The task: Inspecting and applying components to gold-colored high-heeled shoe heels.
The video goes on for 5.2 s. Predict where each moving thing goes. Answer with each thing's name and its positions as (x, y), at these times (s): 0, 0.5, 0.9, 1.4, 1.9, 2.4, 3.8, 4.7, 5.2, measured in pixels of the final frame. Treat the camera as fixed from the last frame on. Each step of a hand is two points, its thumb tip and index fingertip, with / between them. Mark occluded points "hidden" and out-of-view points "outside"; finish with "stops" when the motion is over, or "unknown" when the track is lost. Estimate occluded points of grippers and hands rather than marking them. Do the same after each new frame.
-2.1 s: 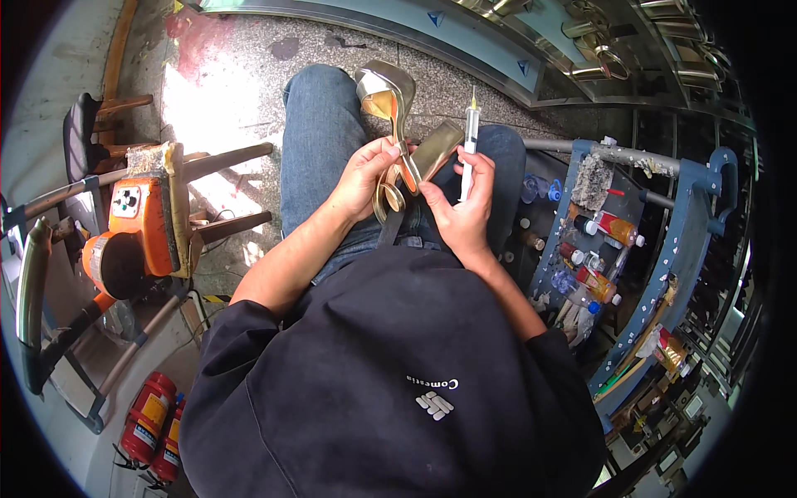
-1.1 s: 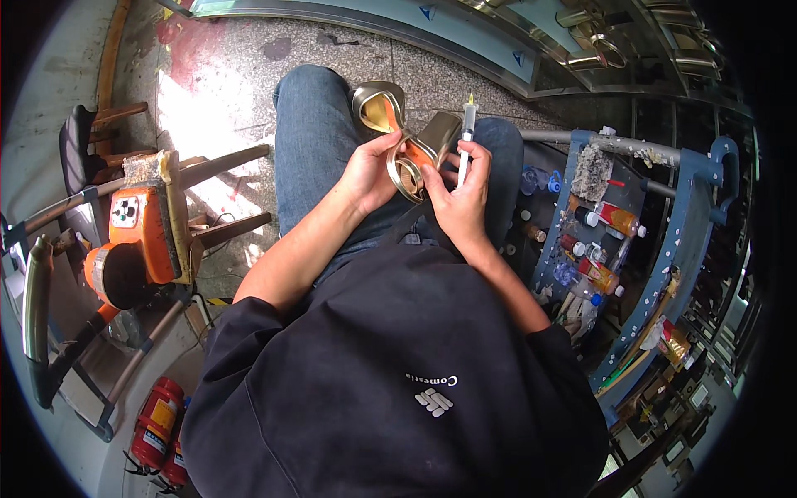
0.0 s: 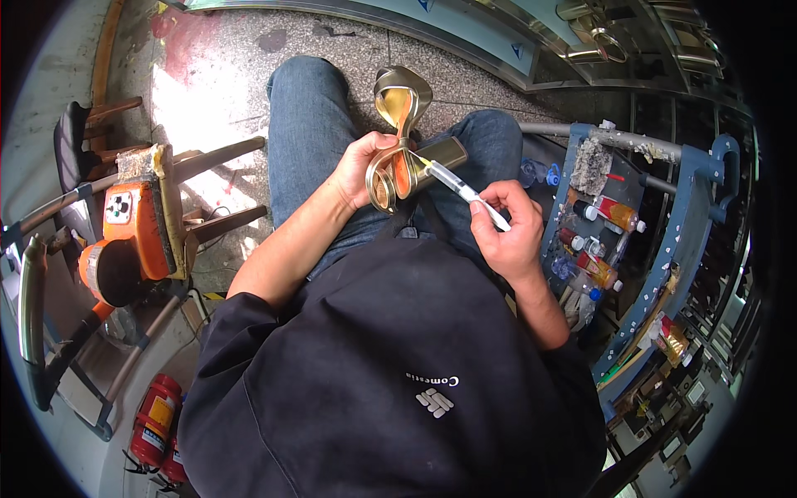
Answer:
gold high-heeled platform sandal: (403, 139) (403, 140) (405, 135) (399, 130) (400, 135) (428, 133) (402, 123) stops
glue syringe with yellow tip: (460, 187) (458, 189) (459, 195) (455, 201) (515, 104) (515, 90) (476, 179) (476, 184) (477, 188)
left hand: (386, 140)/(411, 144) (386, 143)/(414, 147) (386, 141)/(414, 146) (385, 135)/(409, 141) (386, 129)/(410, 141) (423, 134)/(430, 127) (407, 136)/(401, 112) (412, 138)/(408, 114) (408, 137)/(410, 112)
right hand: (478, 207)/(484, 202) (478, 210)/(482, 205) (477, 216)/(483, 210) (473, 227)/(481, 219) (519, 136)/(522, 121) (517, 117)/(524, 105) (493, 200)/(498, 193) (491, 203)/(497, 199) (495, 207)/(500, 205)

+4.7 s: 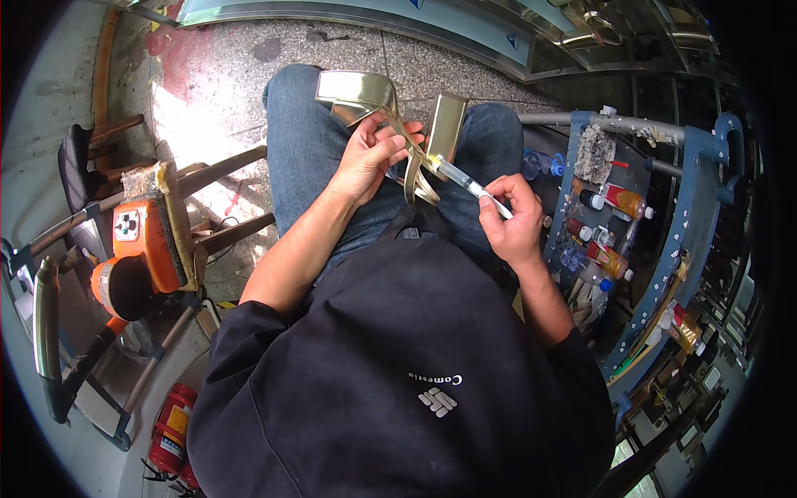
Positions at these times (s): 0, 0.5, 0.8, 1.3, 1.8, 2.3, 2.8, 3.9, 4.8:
gold high-heeled platform sandal: (397, 127) (396, 126) (396, 125) (375, 130) (379, 129) (392, 134) (445, 104) (450, 124) (451, 122)
glue syringe with yellow tip: (470, 184) (471, 188) (473, 187) (596, 179) hidden hidden hidden hidden hidden
left hand: (403, 142)/(398, 118) (399, 141)/(400, 115) (402, 137)/(401, 116) (409, 135)/(408, 108) (406, 139)/(401, 114) (390, 121)/(400, 123) (386, 104)/(395, 111) (396, 115)/(387, 92) (389, 116)/(388, 98)
right hand: (486, 202)/(492, 198) (490, 206)/(496, 204) (494, 207)/(499, 203) (597, 180)/(598, 176) (607, 161)/(612, 163) (462, 181)/(464, 160) (489, 128)/(494, 116) (506, 152)/(507, 143) (506, 156)/(506, 142)

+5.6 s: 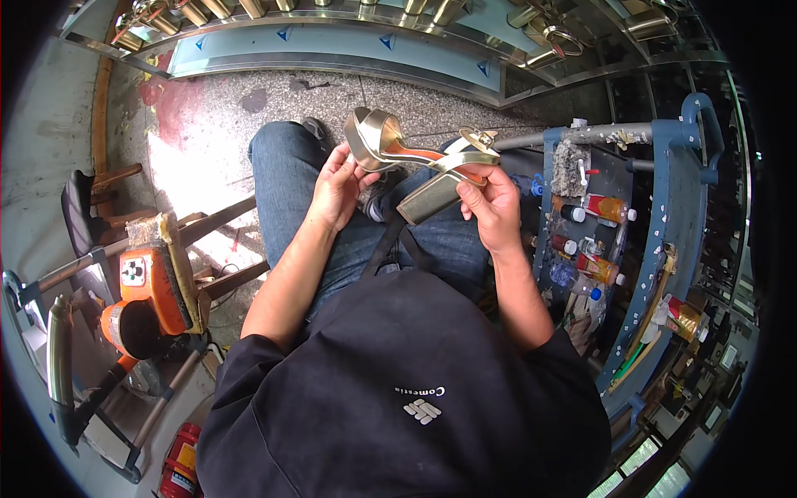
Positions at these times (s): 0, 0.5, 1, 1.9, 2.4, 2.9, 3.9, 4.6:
gold high-heeled platform sandal: (420, 157) (424, 150) (484, 113) (522, 6) (529, 27) stops
gold high-heeled platform sandal: (448, 10) (448, 10) (448, 10) (448, 10) (460, 2) (435, 137) (431, 168) (199, 116)
left hand: (352, 158)/(358, 142) (359, 155)/(369, 146) (362, 147)/(377, 145) (379, 104)/(395, 109) (371, 121)/(387, 124) (384, 140)/(398, 136) (384, 174)/(375, 142) (184, 202)/(168, 185)
right hand: (461, 188)/(462, 171) (467, 170)/(467, 161) (515, 127)/(515, 123) (499, 19)/(520, 10) outside (506, 149)/(497, 140) (505, 171)/(498, 168) (458, 162)/(456, 153)

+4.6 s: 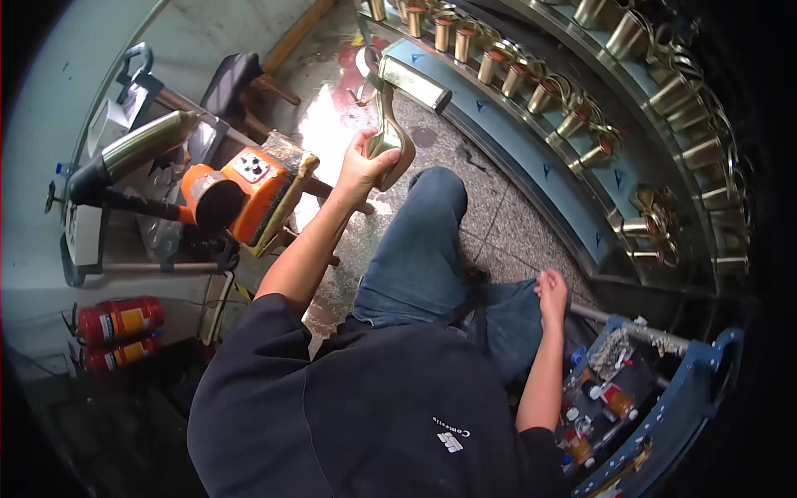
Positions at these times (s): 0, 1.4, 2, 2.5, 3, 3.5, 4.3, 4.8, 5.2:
gold high-heeled platform sandal: (391, 115) (235, 93) (233, 92) (386, 142) (468, 234) (439, 252) (427, 261) (427, 257) (434, 252)
left hand: (397, 157)/(385, 137) (211, 119)/(223, 111) (210, 119)/(220, 113) (391, 198)/(369, 165) (470, 287)/(464, 244) (464, 273)/(470, 255) (463, 287)/(466, 266) (469, 285)/(470, 266) (467, 264)/(476, 256)
right hand: (542, 275)/(543, 269) (516, 296)/(522, 289) (515, 298)/(521, 291) (473, 240)/(468, 220) (477, 274)/(476, 251) (450, 307)/(463, 266) (446, 314)/(465, 269) (447, 318)/(463, 278) (448, 312)/(469, 273)

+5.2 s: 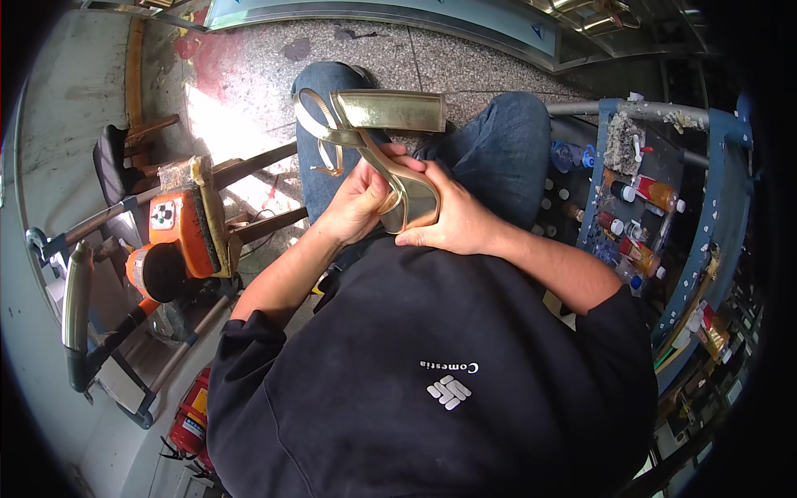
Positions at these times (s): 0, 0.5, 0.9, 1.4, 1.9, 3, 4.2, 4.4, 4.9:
gold high-heeled platform sandal: (376, 152) (384, 141) (425, 108) (456, 93) (474, 128) (474, 125) (421, 99) (412, 95) (376, 86)
left hand: (384, 178)/(400, 150) (401, 183)/(411, 143) (394, 141)/(400, 96) (413, 143)/(422, 112) (419, 139)/(426, 114) (406, 136)/(409, 99) (416, 106)/(385, 84) (411, 93)/(374, 74) (386, 90)/(343, 65)
right hand: (406, 240)/(406, 174) (405, 235)/(410, 170) (394, 206)/(417, 140) (438, 167)/(451, 121) (538, 107)/(518, 96) (530, 121)/(515, 105) (466, 146)/(447, 126) (445, 162)/(432, 138) (440, 180)/(434, 158)

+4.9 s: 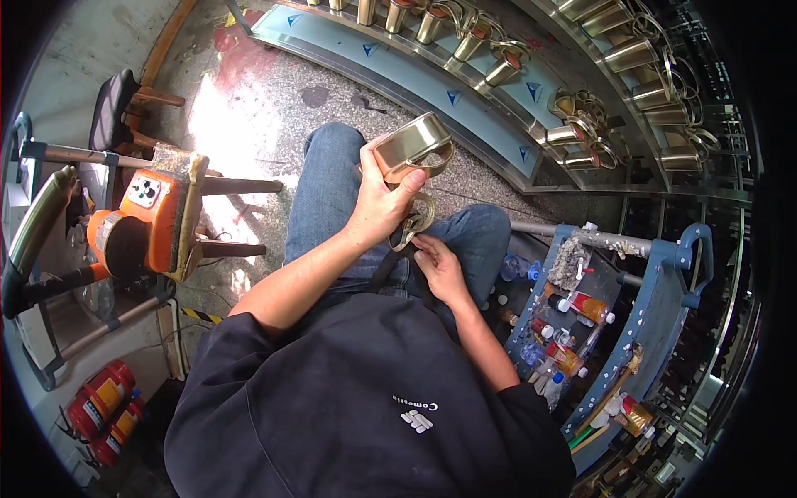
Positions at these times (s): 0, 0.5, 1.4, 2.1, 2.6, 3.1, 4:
gold high-heeled platform sandal: (412, 168) (263, 132) (114, 165) (105, 174) (106, 175) (102, 174) (391, 238)
left hand: (422, 174)/(390, 141) (265, 138)/(239, 114) (85, 170)/(106, 143) (72, 181)/(97, 150) (70, 182)/(98, 151) (71, 184)/(97, 152) (387, 252)/(394, 195)
right hand: (417, 256)/(417, 238) (475, 255)/(482, 245) (498, 251)/(503, 267) (500, 253)/(503, 271) (501, 253)/(504, 270) (500, 249)/(502, 262) (416, 241)/(407, 202)

